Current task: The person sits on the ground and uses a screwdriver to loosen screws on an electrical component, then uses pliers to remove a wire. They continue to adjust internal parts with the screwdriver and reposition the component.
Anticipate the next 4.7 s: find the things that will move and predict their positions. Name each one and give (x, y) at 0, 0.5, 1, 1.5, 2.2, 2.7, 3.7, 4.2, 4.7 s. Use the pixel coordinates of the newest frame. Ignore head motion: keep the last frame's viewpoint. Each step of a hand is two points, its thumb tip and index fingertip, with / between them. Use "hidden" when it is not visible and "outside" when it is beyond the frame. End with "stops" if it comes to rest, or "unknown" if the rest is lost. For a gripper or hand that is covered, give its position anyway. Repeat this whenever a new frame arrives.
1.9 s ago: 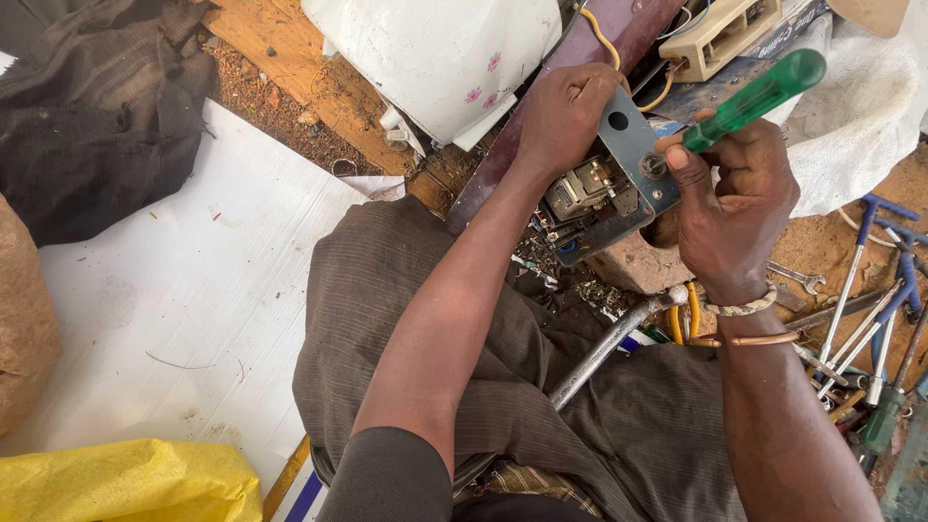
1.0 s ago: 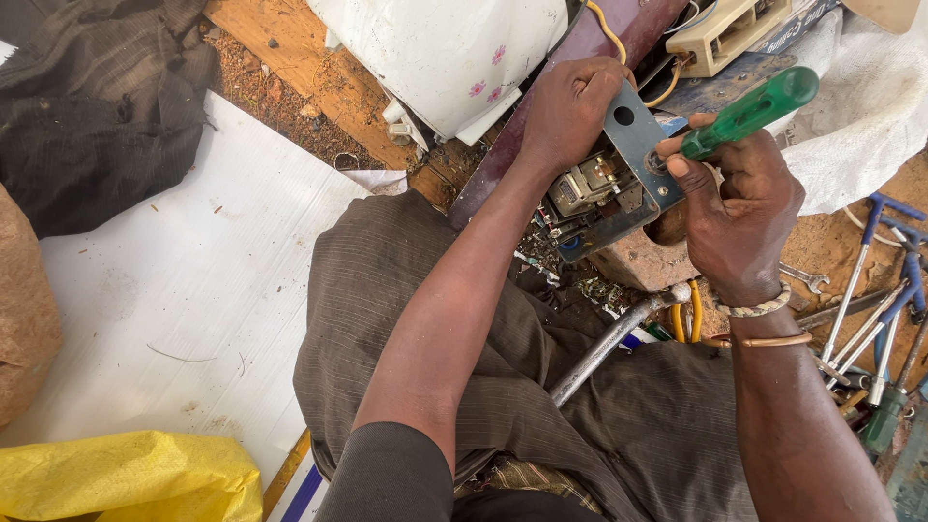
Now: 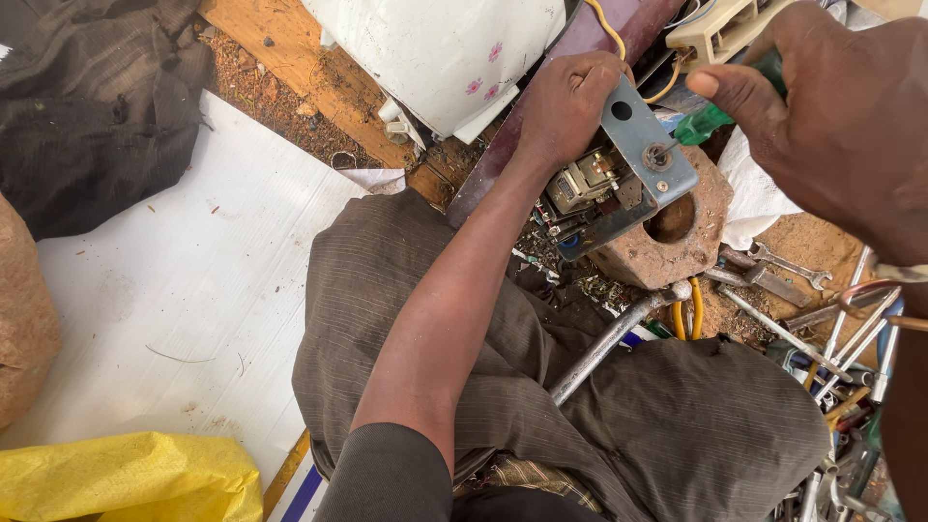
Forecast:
green-handled screwdriver: (705, 122) (709, 114) (683, 135) (879, 388) outside outside (833, 359) outside (851, 327)
grey metal switch box with wires: (612, 174) (612, 176) (611, 174) (622, 179) (656, 271) (653, 267) (785, 261) (752, 257) (741, 252)
left hand: (612, 66)/(619, 72) (611, 68)/(620, 79) (614, 66)/(619, 76) (640, 68)/(639, 79) (754, 240)/(751, 205) (760, 236)/(723, 228) (834, 260)/(826, 208) (722, 306)/(741, 223) (702, 290)/(731, 221)
right hand: (715, 102)/(762, 79) (697, 146)/(718, 54) (706, 148)/(699, 126) (795, 414)/(784, 396) outside outside (820, 381)/(828, 361) outside (911, 333)/(920, 326)

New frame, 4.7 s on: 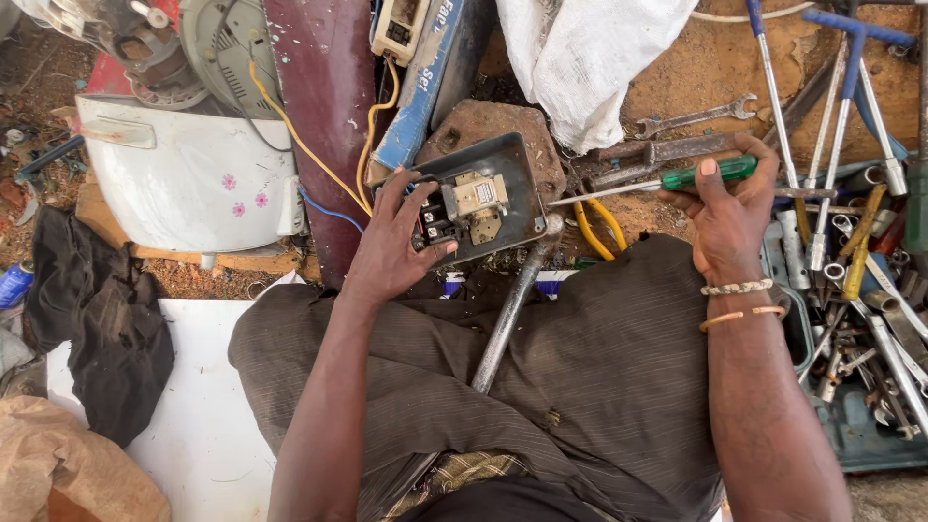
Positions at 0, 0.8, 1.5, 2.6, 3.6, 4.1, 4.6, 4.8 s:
green-handled screwdriver: (661, 183) (548, 176) (537, 175) (534, 175) (524, 186) (610, 166) (582, 119) (508, 155)
grey metal switch box with wires: (467, 202) (433, 194) (439, 191) (439, 189) (436, 199) stops
left hand: (457, 252)/(433, 187) (433, 243)/(396, 184) (438, 244)/(403, 180) (438, 242)/(403, 180) (429, 247)/(392, 184) (429, 253)/(394, 177) (430, 246)/(401, 180) (431, 246)/(406, 178)
right hand: (704, 157)/(737, 134) (573, 150)/(597, 134) (561, 143)/(585, 137) (563, 158)/(567, 145) (540, 176)/(552, 159) (663, 136)/(656, 144) (544, 158)/(555, 158) (489, 179)/(514, 172)

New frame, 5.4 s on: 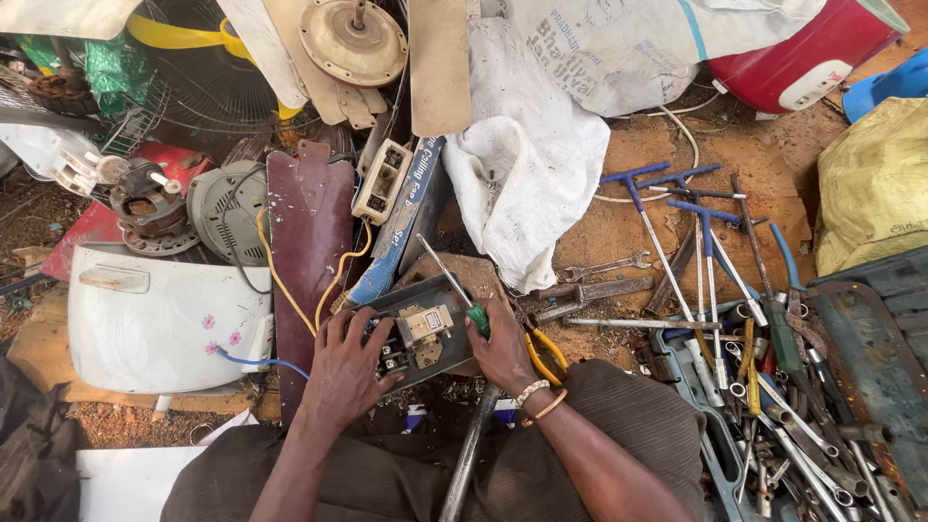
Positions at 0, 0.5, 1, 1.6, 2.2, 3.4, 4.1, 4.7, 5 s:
green-handled screwdriver: (470, 304) (466, 307) (465, 312) (471, 323) (547, 383) (440, 381) (446, 381) (434, 379) (432, 381)
grey metal switch box with wires: (416, 334) (407, 336) (400, 338) (384, 364) (382, 378) (371, 380) stops
left hand: (403, 379)/(389, 315) (392, 383)/(379, 323) (393, 383)/(374, 327) (381, 403)/(351, 342) (371, 412)/(354, 355) (363, 415)/(343, 355) stops
right hand: (470, 318)/(477, 314) (462, 322)/(476, 321) (454, 324)/(468, 309) (431, 361)/(462, 358) (564, 403)/(575, 383) (452, 387)/(462, 376) (466, 376)/(469, 384) (447, 389)/(456, 373) (447, 396)/(449, 377)

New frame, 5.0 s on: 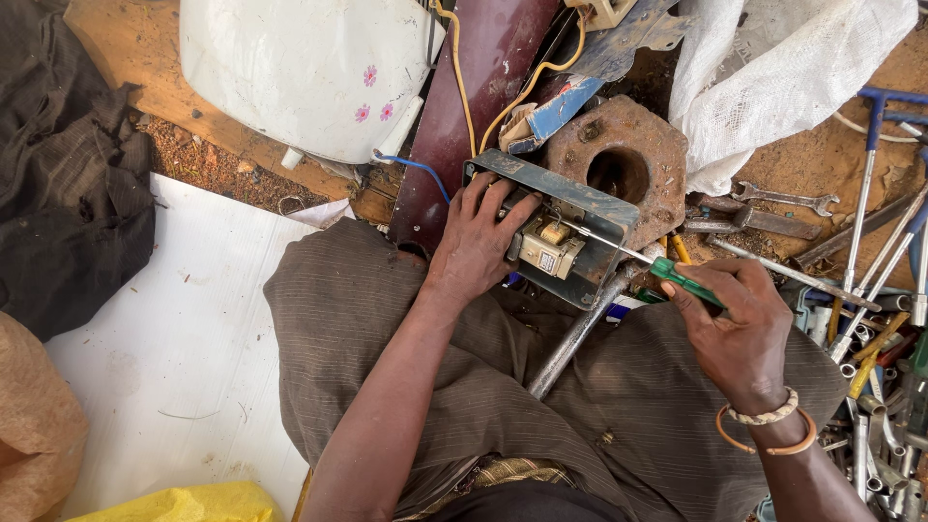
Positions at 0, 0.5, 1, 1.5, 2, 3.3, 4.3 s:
right hand: (667, 288)/(681, 268) (671, 294)/(679, 275) (674, 294)/(682, 275) (669, 291)/(678, 272) (683, 277)/(698, 268) (680, 283)/(688, 267) (678, 288)/(701, 258)

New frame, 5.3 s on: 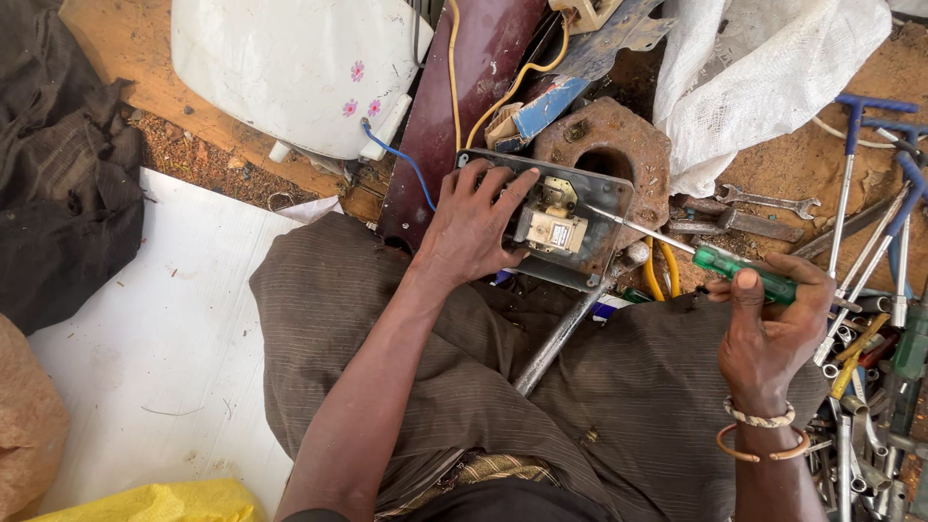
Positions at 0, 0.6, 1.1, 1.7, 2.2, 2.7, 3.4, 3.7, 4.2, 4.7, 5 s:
green-handled screwdriver: (695, 254) (759, 228) (763, 236) (679, 223) (679, 223) (674, 222) (847, 201) (742, 176) (662, 175) stops
grey metal switch box with wires: (542, 222) (565, 190) (572, 190) stops
left hand: (520, 257)/(530, 170) (537, 241)/(552, 144) (541, 241)/(562, 149) (542, 242)/(563, 152) (541, 240)/(562, 150) (540, 241)/(560, 151) (554, 240)/(566, 150) (547, 235)/(563, 146) (540, 226)/(565, 145) (541, 240)/(559, 142) (555, 237)/(557, 140)
right hand: (745, 272)/(765, 265) (823, 228)/(832, 230) (822, 229)/(831, 235) (726, 215)/(731, 214) (727, 217)/(732, 215) (725, 207)/(718, 218) (870, 230)/(855, 226) (711, 206)/(714, 203) (653, 170)/(665, 168) stops

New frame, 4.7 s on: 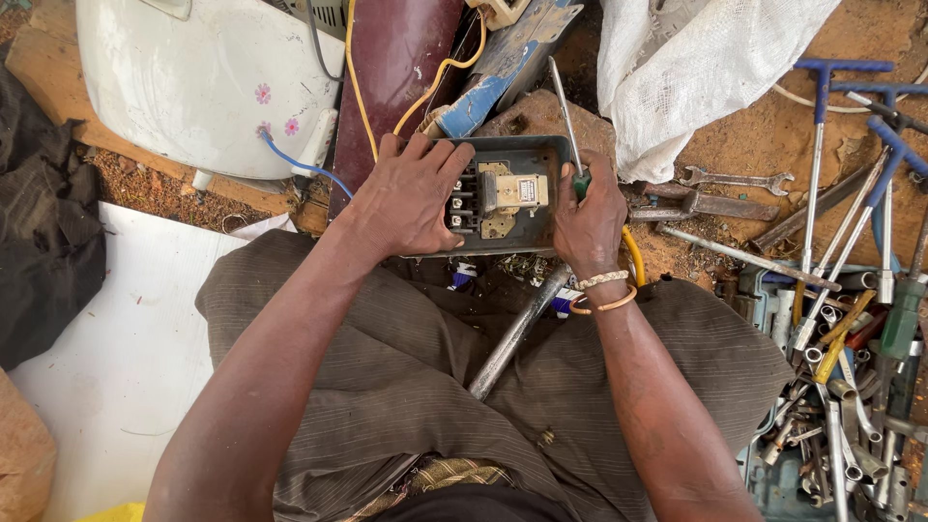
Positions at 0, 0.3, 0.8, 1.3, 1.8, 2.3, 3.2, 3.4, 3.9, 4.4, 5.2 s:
green-handled screwdriver: (579, 171) (579, 170) (583, 170) (633, 167) (525, 182) (480, 169) (466, 141) (478, 152) (485, 150) (452, 155) (567, 162)
grey metal switch box with wires: (490, 194) (487, 194) (486, 193) (477, 196) (455, 190) (448, 191) (446, 185) (445, 187) (445, 185) (438, 177) (433, 189)
left hand: (457, 247)/(460, 147) (471, 243)/(458, 144) (519, 215)/(513, 171) (495, 219)/(485, 153) (476, 217)/(494, 176) (468, 215)/(488, 183) (469, 209)/(479, 168) (466, 210)/(480, 174) (466, 208)/(477, 173) (464, 201)/(468, 148) (458, 210)/(470, 178)
right hand: (567, 164)/(578, 156) (566, 162)/(576, 158) (570, 163)/(578, 163) (623, 209)/(652, 166) (537, 188)/(601, 137) (488, 187)/(528, 127) (554, 85)/(528, 125) (572, 104)/(541, 154) (596, 101)/(554, 153) (532, 142)/(510, 176) (613, 170)/(631, 132)

